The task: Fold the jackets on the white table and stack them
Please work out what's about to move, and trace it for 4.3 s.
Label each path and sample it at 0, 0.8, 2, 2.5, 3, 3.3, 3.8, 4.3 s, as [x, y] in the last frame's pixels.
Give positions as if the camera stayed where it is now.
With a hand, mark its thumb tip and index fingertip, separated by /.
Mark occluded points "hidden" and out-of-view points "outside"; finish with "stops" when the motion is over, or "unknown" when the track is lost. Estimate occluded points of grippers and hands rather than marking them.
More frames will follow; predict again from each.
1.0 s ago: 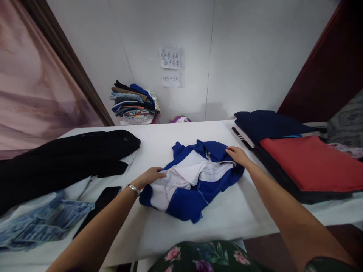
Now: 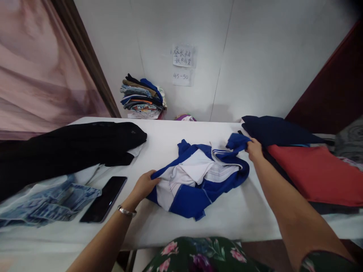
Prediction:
blue and white zip-up jacket: [196, 178] [195, 178] [213, 152] [202, 156] [195, 159] [198, 167] stops
left hand: [161, 178]/[161, 176] [163, 178]/[163, 179] [149, 110]/[150, 103] unknown
right hand: [246, 139]/[244, 140] [208, 151]/[208, 146] [297, 111]/[293, 108] unknown

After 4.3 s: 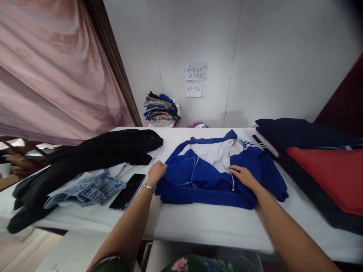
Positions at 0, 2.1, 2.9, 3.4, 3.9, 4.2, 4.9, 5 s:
blue and white zip-up jacket: [211, 171] [218, 173] [219, 173] [219, 169] [217, 166] [216, 167] [212, 170] [212, 171]
left hand: [165, 165]/[165, 168] [199, 141]/[196, 142] [188, 140]/[187, 140] [191, 144]/[191, 146] [197, 188]/[201, 181] [178, 194]/[188, 191] [189, 162]/[184, 163] [187, 160]/[184, 161]
right hand: [230, 170]/[227, 168] [220, 177]/[216, 169] [219, 182]/[214, 168] [219, 179]/[213, 171] [224, 172]/[218, 163] [217, 196]/[210, 191] [215, 176]/[212, 174] [215, 178]/[211, 175]

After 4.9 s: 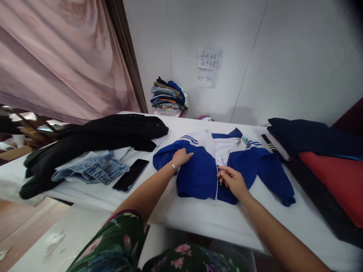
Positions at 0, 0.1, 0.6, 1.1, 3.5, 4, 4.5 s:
left hand: [193, 154]/[188, 154] [191, 152]/[187, 152] [188, 145]/[184, 151] [184, 146]/[181, 147] [225, 153]/[222, 159] unknown
right hand: [219, 171]/[216, 168] [219, 173]/[215, 169] [217, 177]/[211, 176] [218, 176]/[215, 174] [225, 173]/[225, 173] [231, 137]/[233, 141] [218, 133]/[219, 134]

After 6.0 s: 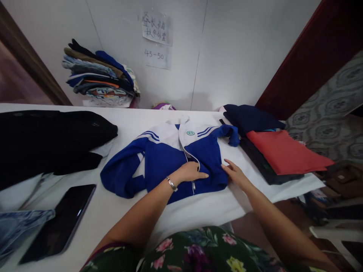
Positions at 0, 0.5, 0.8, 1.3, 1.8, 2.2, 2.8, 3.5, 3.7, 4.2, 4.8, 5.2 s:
blue and white zip-up jacket: [185, 157] [188, 162] [187, 161] [187, 159] [188, 161] [188, 158] [186, 164] [186, 164] [186, 164] [186, 163] [185, 162] [187, 165]
left hand: [208, 174]/[197, 174] [206, 190]/[197, 197] [193, 170]/[190, 172] [179, 164]/[177, 162] [191, 191]/[187, 183] [187, 191]/[188, 191] [182, 176]/[182, 171] [186, 185]/[185, 187] stops

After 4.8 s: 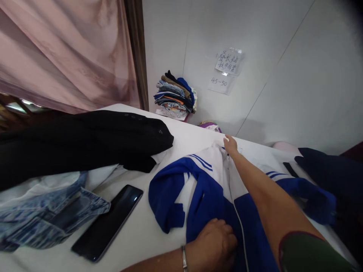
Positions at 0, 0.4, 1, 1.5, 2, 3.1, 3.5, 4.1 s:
blue and white zip-up jacket: [233, 206] [235, 212] [239, 218] [239, 212] [237, 212] [235, 209] [235, 208] [239, 209]
left hand: [237, 258]/[231, 257] [236, 255]/[232, 254] [207, 186]/[211, 189] [200, 168]/[198, 174] [188, 171]/[189, 171] [190, 171]/[190, 172] [190, 171]/[190, 171] [216, 181]/[214, 176]
right hand: [224, 139]/[224, 136] [211, 154]/[211, 150] [215, 201]/[219, 181] [212, 207]/[215, 190] [210, 213]/[213, 196] [231, 164]/[231, 160] [223, 175]/[221, 168] [234, 231]/[230, 209]

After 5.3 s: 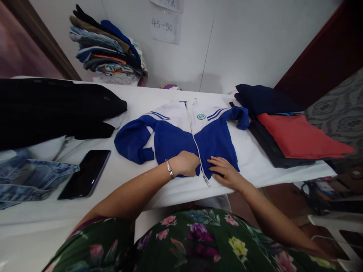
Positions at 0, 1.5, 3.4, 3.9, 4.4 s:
left hand: [192, 175]/[193, 172] [196, 151]/[195, 149] [193, 152]/[194, 152] stops
right hand: [213, 174]/[207, 171] [205, 161]/[198, 160] unknown

